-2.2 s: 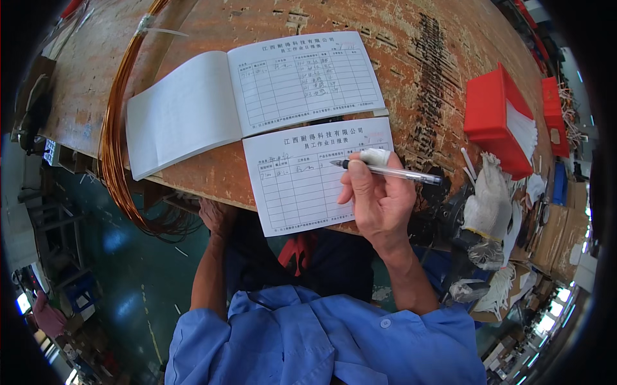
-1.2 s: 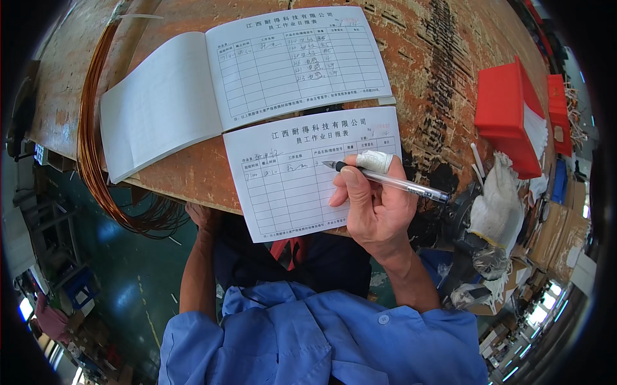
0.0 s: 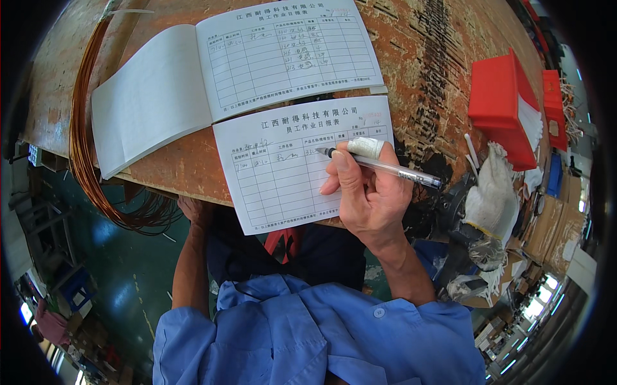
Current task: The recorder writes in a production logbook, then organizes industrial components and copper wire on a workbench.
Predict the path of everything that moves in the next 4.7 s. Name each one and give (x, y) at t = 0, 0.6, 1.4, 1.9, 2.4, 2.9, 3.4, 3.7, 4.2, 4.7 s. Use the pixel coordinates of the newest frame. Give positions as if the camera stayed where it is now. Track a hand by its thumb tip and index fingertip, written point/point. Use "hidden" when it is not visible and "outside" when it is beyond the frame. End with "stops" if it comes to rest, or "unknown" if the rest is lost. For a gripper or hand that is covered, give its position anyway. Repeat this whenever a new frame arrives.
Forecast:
clear ballpoint pen with black grip: (380, 167) (390, 168) (388, 162) (389, 164) (391, 165) (393, 166) (393, 163) (391, 162) (404, 163) (399, 162)
right hand: (332, 159)/(338, 156) (345, 160)/(349, 152) (344, 156)/(347, 152) (341, 158)/(347, 158) (346, 155)/(349, 155) (347, 156)/(353, 159) (346, 154)/(355, 157) (346, 154)/(354, 158) (365, 151)/(367, 150) (358, 154)/(360, 151)

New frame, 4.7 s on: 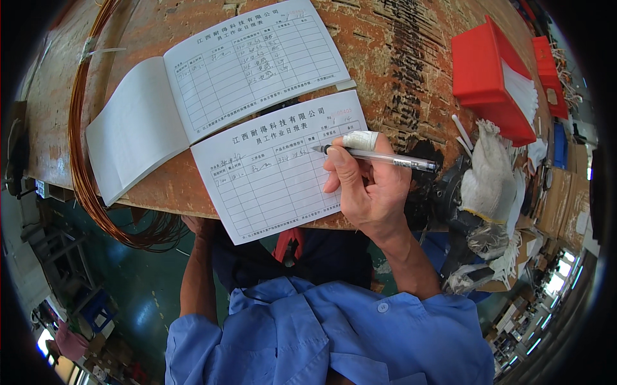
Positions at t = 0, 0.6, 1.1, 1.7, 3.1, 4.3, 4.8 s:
clear ballpoint pen with black grip: (375, 157) (375, 158) (385, 163) (353, 179) (348, 174) (364, 175) (358, 173)
right hand: (330, 154)/(335, 150) (331, 154)/(336, 154) (338, 154)/(343, 153) (305, 178)/(312, 171) (300, 175)/(308, 167) (317, 173)/(325, 168) (311, 172)/(319, 166)

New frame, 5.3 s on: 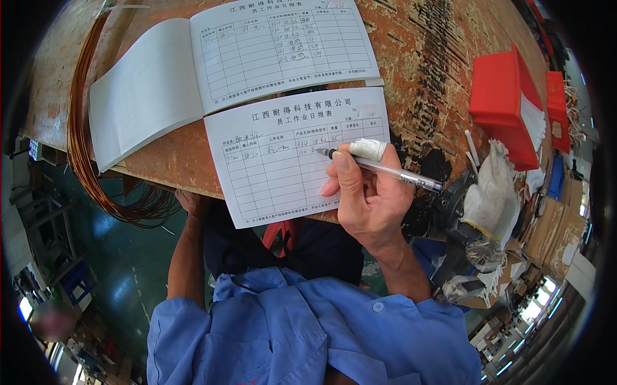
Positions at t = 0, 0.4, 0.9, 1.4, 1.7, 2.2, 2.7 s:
right hand: (331, 159)/(339, 157) (334, 160)/(341, 160) (336, 159)/(341, 154) (336, 161)/(341, 156) (347, 160)/(351, 150) (338, 160)/(344, 156) (341, 160)/(346, 157)

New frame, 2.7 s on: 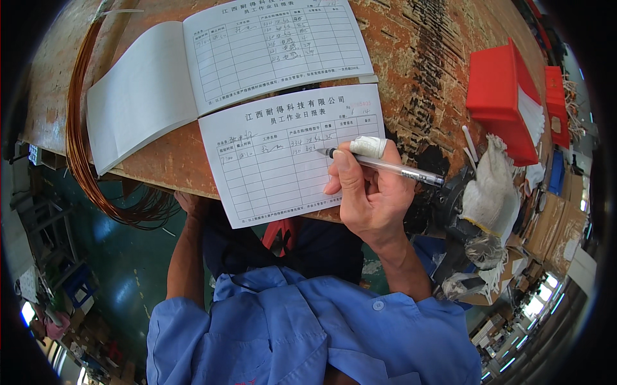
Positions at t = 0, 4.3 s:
clear ballpoint pen with black grip: (380, 165) (361, 178)
right hand: (335, 158)/(341, 155) (314, 170)/(324, 168)

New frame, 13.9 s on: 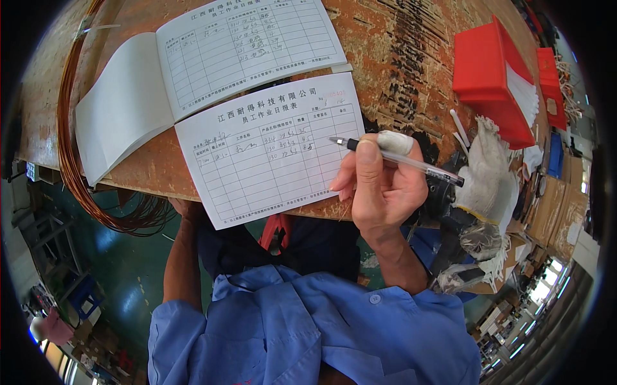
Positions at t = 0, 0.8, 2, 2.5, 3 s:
clear ballpoint pen with black grip: (396, 159) (362, 176) (343, 170) stops
right hand: (359, 149)/(362, 143) (318, 176)/(324, 163) (295, 167)/(304, 162) stops

